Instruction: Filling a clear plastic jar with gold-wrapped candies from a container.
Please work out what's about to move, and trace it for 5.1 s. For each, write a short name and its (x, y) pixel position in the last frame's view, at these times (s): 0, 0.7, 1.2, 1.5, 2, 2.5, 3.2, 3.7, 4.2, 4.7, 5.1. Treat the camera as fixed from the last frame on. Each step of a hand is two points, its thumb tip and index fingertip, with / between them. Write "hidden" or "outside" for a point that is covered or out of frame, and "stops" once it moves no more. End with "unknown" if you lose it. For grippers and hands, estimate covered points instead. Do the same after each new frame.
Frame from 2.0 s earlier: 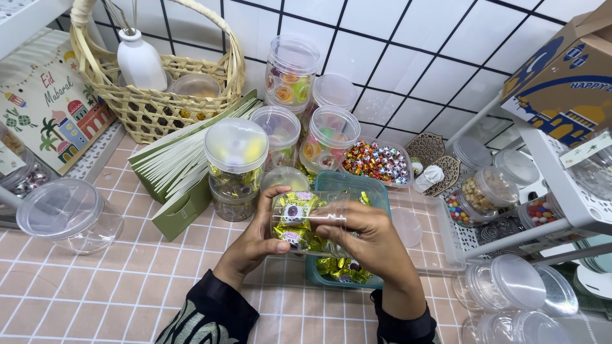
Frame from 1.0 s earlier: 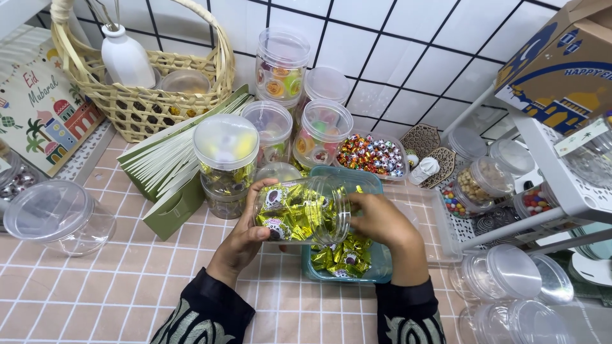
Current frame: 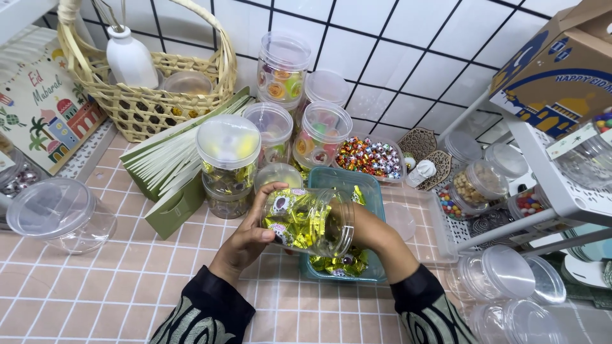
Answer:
gold-wrapped candy: hidden (330, 211) (322, 207) (323, 213) (325, 223) (322, 223) (321, 230) hidden hidden hidden hidden
gold-wrapped candy: hidden hidden hidden hidden hidden (371, 201) (363, 212) (319, 230) (316, 230) (314, 227) (304, 233)
left hand: (272, 236)/(283, 184) (278, 244)/(282, 190) (275, 238)/(277, 187) (273, 236)/(278, 184) (271, 232)/(287, 186) (264, 228)/(284, 185) (264, 215)/(291, 186) (267, 219)/(292, 191) (269, 220)/(293, 192) (265, 217)/(288, 188) (257, 214)/(280, 183)
right hand: (332, 233)/(327, 219) (336, 226)/(335, 219) (321, 223)/(325, 206) (364, 212)/(364, 199) (364, 247)/(356, 231) (376, 202)/(377, 182) (367, 202)/(375, 199) (322, 233)/(324, 216) (316, 247)/(319, 216) (312, 240)/(315, 214) (395, 200)/(398, 185)

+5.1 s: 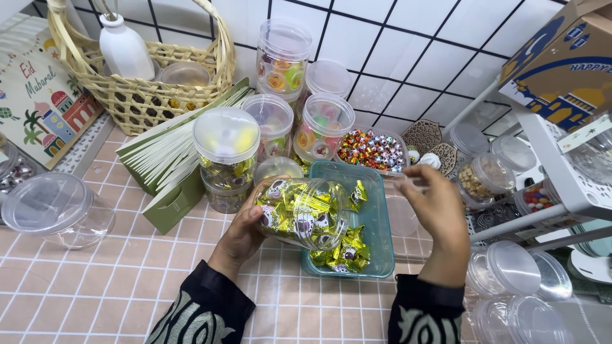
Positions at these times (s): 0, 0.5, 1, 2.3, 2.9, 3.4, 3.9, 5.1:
clear plastic jar of gold candies: (301, 212) (304, 211) (301, 210) (316, 212) (321, 210) (321, 211) (319, 214) (282, 234)
translucent round jar lid: (403, 217) (402, 213) (328, 212) (352, 208) (358, 204) (357, 205) (353, 207) (284, 220)
gold-wrapped candy: (306, 226) (313, 226) (319, 225) (336, 213) hidden hidden hidden hidden
left hand: (258, 207)/(281, 174) (264, 213)/(284, 173) (270, 219)/(281, 177) (307, 249)/(293, 186) (316, 248)/(294, 190) (311, 251)/(291, 190) (314, 251)/(291, 191) (281, 272)/(257, 201)
right hand: (399, 191)/(403, 176) (385, 215)/(398, 193) (334, 249)/(335, 196) (329, 249)/(336, 180) (387, 197)/(360, 178) (376, 196)/(357, 173) (341, 240)/(343, 179) (321, 270)/(317, 196)

